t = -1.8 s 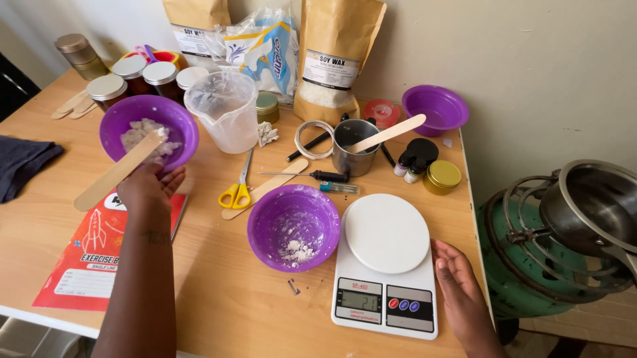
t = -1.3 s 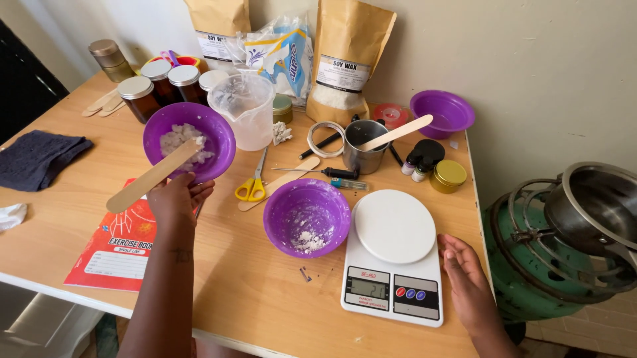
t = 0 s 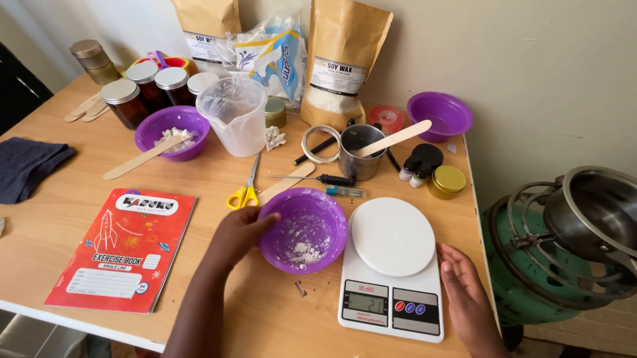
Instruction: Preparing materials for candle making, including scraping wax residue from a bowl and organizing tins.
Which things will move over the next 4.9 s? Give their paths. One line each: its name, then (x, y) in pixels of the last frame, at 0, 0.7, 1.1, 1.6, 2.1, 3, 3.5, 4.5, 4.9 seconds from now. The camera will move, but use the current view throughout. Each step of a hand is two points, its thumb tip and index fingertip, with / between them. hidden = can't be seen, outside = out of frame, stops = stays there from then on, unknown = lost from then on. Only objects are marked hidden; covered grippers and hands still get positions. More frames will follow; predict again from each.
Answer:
purple bowl with wax residue: (303, 231) (222, 182) (254, 197) (256, 200) (260, 203) (262, 205) (267, 208) (273, 210) (272, 208)
clean purple bowl: (440, 116) (440, 116) (440, 116) (440, 116) (440, 116) (440, 116) (440, 116) (442, 115) (452, 107)
white digital kitchen scale: (392, 267) (392, 267) (392, 267) (387, 268) (381, 270) stops
left hand: (279, 217)/(276, 229) (197, 201)/(195, 214) (220, 206)/(224, 206) (222, 206)/(226, 208) (225, 208)/(229, 206) (226, 208)/(231, 199) (231, 209)/(235, 200) (242, 204)/(241, 196) (237, 204)/(244, 200)
right hand: (448, 267)/(441, 247) (452, 266)/(442, 245) (447, 269)/(441, 245) (447, 269)/(438, 247) (444, 271)/(433, 250) (444, 270)/(432, 250) (444, 270)/(433, 250) (462, 123)/(462, 132) (472, 125)/(474, 123)

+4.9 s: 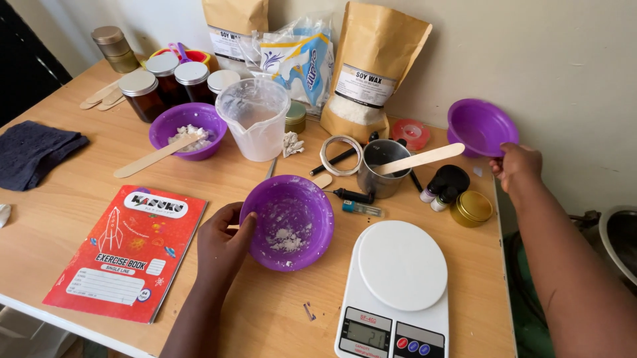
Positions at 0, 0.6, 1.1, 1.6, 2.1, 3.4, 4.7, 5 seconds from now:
purple bowl with wax residue: (287, 223) (292, 228) (274, 210) (281, 163) (320, 166) (361, 185) (382, 203) (391, 212)
clean purple bowl: (483, 128) (563, 239) (477, 315) (436, 316) stops
wide wooden craft stick: (421, 159) (421, 159) (421, 159) (421, 159) (418, 159) (453, 244) (482, 238) (468, 238)
left hand: (252, 217)/(258, 212) (256, 212)/(265, 216) (239, 203)/(233, 198) (245, 172)/(250, 155) (292, 167)/(295, 163) (307, 188)/(327, 163) (326, 185)/(352, 165) (333, 187)/(361, 172)
right hand: (501, 149)/(503, 147) (581, 236)/(574, 232) (469, 272)/(456, 274) (493, 234)/(479, 236) (441, 144)/(441, 159) (471, 253)/(458, 235) (516, 248)/(494, 229) (512, 239)/(481, 225)

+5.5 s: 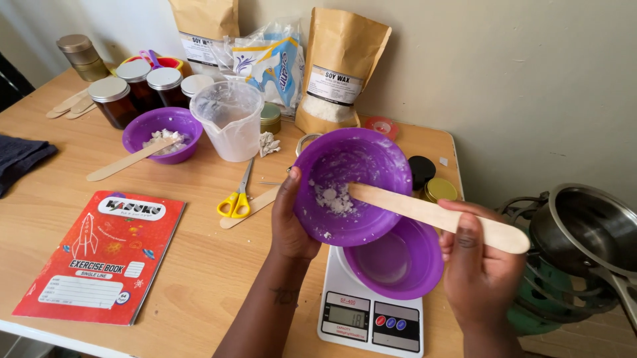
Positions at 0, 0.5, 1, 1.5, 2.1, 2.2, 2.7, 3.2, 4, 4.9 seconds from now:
purple bowl with wax residue: (352, 187) (350, 184) (358, 189) (357, 189) (349, 185) (348, 184) (344, 183) (350, 185) (345, 181) (366, 192)
wide wooden craft stick: (438, 217) (440, 219) (422, 216) (420, 216) (409, 222) (395, 230) (365, 252) (356, 246) (404, 231) (440, 212)
left hand: (296, 170)/(323, 151) (293, 171)/(316, 147) (300, 172)/(326, 156) (299, 175)/(323, 158) (296, 176)/(318, 159) (297, 176)/(319, 158) (292, 175)/(312, 152) (300, 174)/(324, 154) (302, 179)/(317, 161) (318, 182)/(336, 169)
right hand: (468, 217)/(444, 207) (470, 228)/(454, 211) (448, 226)/(433, 209) (450, 224)/(435, 209) (426, 240)/(426, 222) (409, 250)/(409, 231) (372, 274)/(369, 251) (362, 272)/(358, 251) (403, 243)/(410, 224) (467, 218)/(463, 206)

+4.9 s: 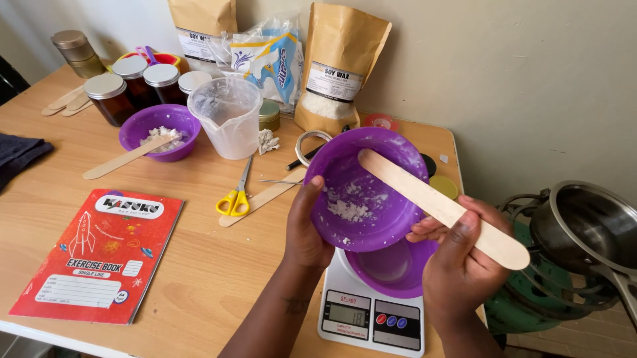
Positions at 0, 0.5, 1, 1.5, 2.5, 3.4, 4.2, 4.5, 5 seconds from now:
wide wooden craft stick: (443, 209) (414, 212) (409, 234) (426, 206) (397, 244) (451, 208) (432, 209) (441, 207) (438, 227)
left hand: (318, 180)/(336, 166) (319, 176)/(333, 166) (313, 171)/(336, 154) (320, 178)/(337, 163) (313, 177)/(330, 157) (324, 181)/(339, 160) (313, 177)/(333, 157) (320, 180)/(336, 159) (336, 187)/(341, 157)
right hand: (470, 215)/(465, 203) (438, 217)/(424, 205) (419, 254)/(400, 235) (442, 223)/(425, 207) (390, 251)/(391, 252) (474, 210)/(463, 210) (456, 205)/(444, 208) (465, 207)/(454, 209) (433, 235)/(431, 230)

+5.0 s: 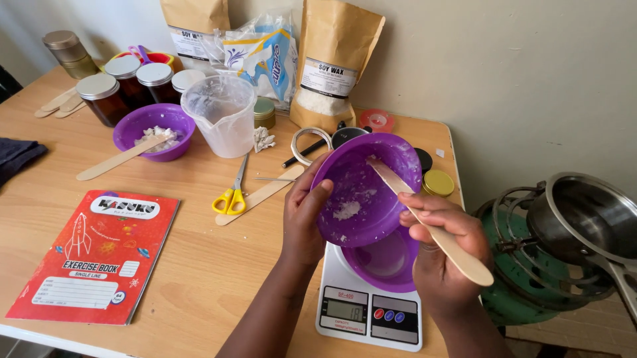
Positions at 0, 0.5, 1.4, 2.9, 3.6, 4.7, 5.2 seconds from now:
purple bowl with wax residue: (366, 189) (369, 195) (370, 182) (386, 195) (395, 202) (400, 216) (398, 215)
wide wooden craft stick: (430, 221) (442, 205) (446, 212) (383, 302) (376, 307) (501, 279) (483, 278)
left hand: (329, 183)/(334, 153) (333, 189)/(336, 158) (332, 194)/(333, 147) (353, 215)/(351, 163) (359, 230)/(361, 172) (372, 248)/(376, 184) (372, 244)/(372, 185)
right hand: (425, 229)/(423, 225) (435, 197)/(425, 198) (466, 211)/(457, 213) (370, 337)/(373, 326) (368, 323)/(357, 310) (491, 268)/(487, 260) (488, 273)/(475, 265)

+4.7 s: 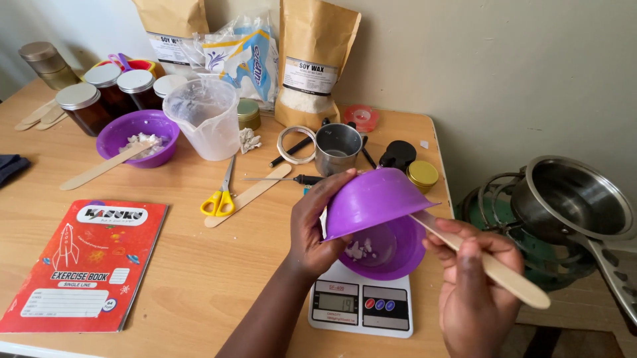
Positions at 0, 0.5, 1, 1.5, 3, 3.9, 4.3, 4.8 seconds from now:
purple bowl with wax residue: (376, 203) (374, 202) (378, 206) (370, 191) (365, 184) (342, 176) (337, 173) (344, 180)
wide wooden craft stick: (478, 258) (461, 258) (482, 257) (461, 235) (440, 262) (397, 284) (353, 280) (363, 283)
left hand: (349, 235)/(353, 174) (351, 231)/(349, 175) (352, 235)/(354, 179) (330, 215)/(335, 164) (330, 207)/(327, 158) (305, 195)/(299, 155) (300, 197)/(293, 158) (311, 198)/(298, 156)
right hand: (468, 248)/(465, 241) (465, 252)/(454, 247) (476, 247)/(469, 243) (480, 237)/(470, 235) (412, 268)/(417, 258) (390, 300)/(387, 295) (354, 330)/(354, 321) outside/(346, 296)

